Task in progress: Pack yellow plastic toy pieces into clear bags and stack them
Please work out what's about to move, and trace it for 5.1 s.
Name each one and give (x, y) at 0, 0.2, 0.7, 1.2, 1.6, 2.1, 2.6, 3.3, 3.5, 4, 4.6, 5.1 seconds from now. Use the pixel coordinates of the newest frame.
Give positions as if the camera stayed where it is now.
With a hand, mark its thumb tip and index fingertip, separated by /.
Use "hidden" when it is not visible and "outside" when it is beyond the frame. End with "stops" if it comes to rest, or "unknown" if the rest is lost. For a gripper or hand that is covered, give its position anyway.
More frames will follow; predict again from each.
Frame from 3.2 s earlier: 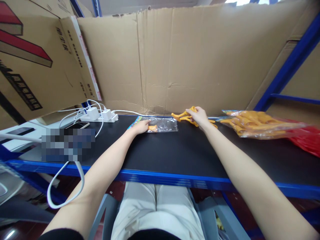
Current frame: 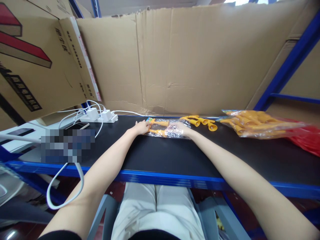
clear plastic bag with colorful header: (165, 129) (164, 129) (161, 129) (157, 126) (157, 125) (157, 125) (159, 129) (160, 131) (160, 131) (160, 130) (159, 129) (157, 129)
bunch of yellow balloon-like pieces: (159, 127) (159, 128) (158, 129) (152, 126) (152, 126) (152, 126) hidden hidden hidden hidden hidden hidden
bunch of yellow balloon-like pieces: (192, 121) (192, 121) (192, 121) (191, 119) (181, 127) (182, 122) (171, 124) (169, 125) (169, 125) (160, 125) (159, 125) (157, 125)
left hand: (149, 125)/(151, 125) (151, 123)/(152, 124) (158, 125)/(157, 123) (150, 124)/(151, 121) (150, 123)/(150, 121) (150, 123)/(150, 121) (153, 124)/(154, 122) (154, 123)/(155, 125) (154, 123)/(155, 125) (150, 118)/(151, 116) (149, 124)/(151, 125) (151, 126)/(153, 129)
right hand: (167, 131)/(167, 131) (166, 132)/(167, 132) (163, 132)/(163, 128) (188, 121)/(188, 121) (186, 125)/(180, 122) (187, 123)/(186, 123) (176, 127)/(176, 127) (177, 129)/(176, 129) (176, 130)/(175, 129) (168, 127)/(167, 122) (169, 128)/(166, 126) (165, 130)/(161, 127)

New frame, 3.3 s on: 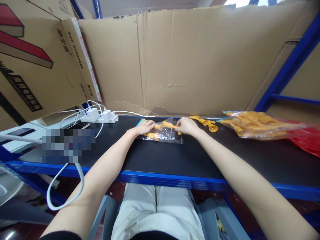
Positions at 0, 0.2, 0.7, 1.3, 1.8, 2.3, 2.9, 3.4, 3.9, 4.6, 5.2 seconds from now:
clear plastic bag with colorful header: (161, 131) (161, 131) (161, 131) (160, 129) (158, 129) (153, 125) (154, 125) (157, 126) (160, 127) stops
bunch of yellow balloon-like pieces: (170, 126) (170, 126) (161, 126) (160, 126) (158, 125) hidden hidden hidden hidden hidden hidden
bunch of yellow balloon-like pieces: (201, 121) (201, 121) (201, 121) (201, 121) (201, 121) (199, 120) (189, 123) (176, 124) (164, 125) (162, 126) (161, 125)
left hand: (154, 124)/(155, 125) (154, 124)/(155, 126) (150, 118)/(151, 117) (150, 125)/(152, 126) (151, 127)/(153, 129) (146, 126)/(147, 126) (147, 124)/(147, 125) (151, 125)/(149, 126) (153, 119)/(154, 122) (152, 119)/(152, 121) (150, 117)/(151, 119)
right hand: (177, 130)/(177, 130) (176, 130)/(176, 130) (168, 127)/(167, 123) (170, 129)/(167, 127) (165, 130)/(162, 128) (197, 123)/(199, 121) (193, 127)/(186, 122) (180, 126)/(177, 124) (172, 129)/(172, 130) (175, 128)/(172, 127) (175, 133)/(177, 135)

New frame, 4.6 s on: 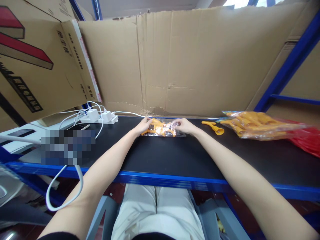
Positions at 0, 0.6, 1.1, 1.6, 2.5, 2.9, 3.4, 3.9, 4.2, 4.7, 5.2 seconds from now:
bunch of yellow balloon-like pieces: (214, 127) (214, 127) (214, 127) (215, 127) (187, 123) (176, 125) (168, 126) (166, 126) (165, 127) hidden hidden
right hand: (174, 128)/(171, 127) (174, 133)/(177, 136) (172, 132)/(171, 133) (197, 121)/(198, 119) (191, 125)/(191, 125) (180, 127)/(181, 127) (174, 129)/(173, 128) (173, 129)/(169, 124) (172, 128)/(169, 124) (173, 129)/(170, 125) (178, 122)/(175, 125)

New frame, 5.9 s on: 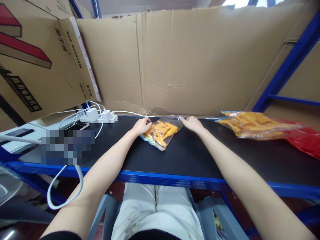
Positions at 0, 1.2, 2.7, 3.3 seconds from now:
clear plastic bag with colorful header: (161, 132) (163, 140) stops
left hand: (151, 123)/(151, 123) (151, 123)/(149, 124) (144, 128)/(148, 130) (148, 125)/(151, 128)
right hand: (179, 119)/(183, 126) (174, 126)/(174, 126) (181, 131)/(177, 132) (170, 129)/(178, 130)

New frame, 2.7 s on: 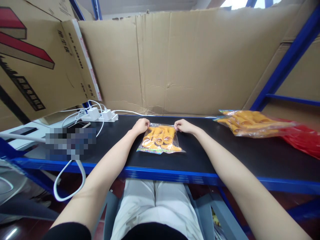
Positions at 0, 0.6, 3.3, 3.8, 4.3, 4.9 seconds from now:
clear plastic bag with colorful header: (161, 138) (161, 139) hidden hidden (254, 112) (254, 112)
left hand: (144, 126)/(148, 129) (147, 123)/(151, 126) (148, 121)/(152, 120) (149, 122)/(153, 121) (150, 124)/(153, 124) (150, 124)/(154, 125)
right hand: (180, 129)/(176, 130) (169, 127)/(177, 129) unknown

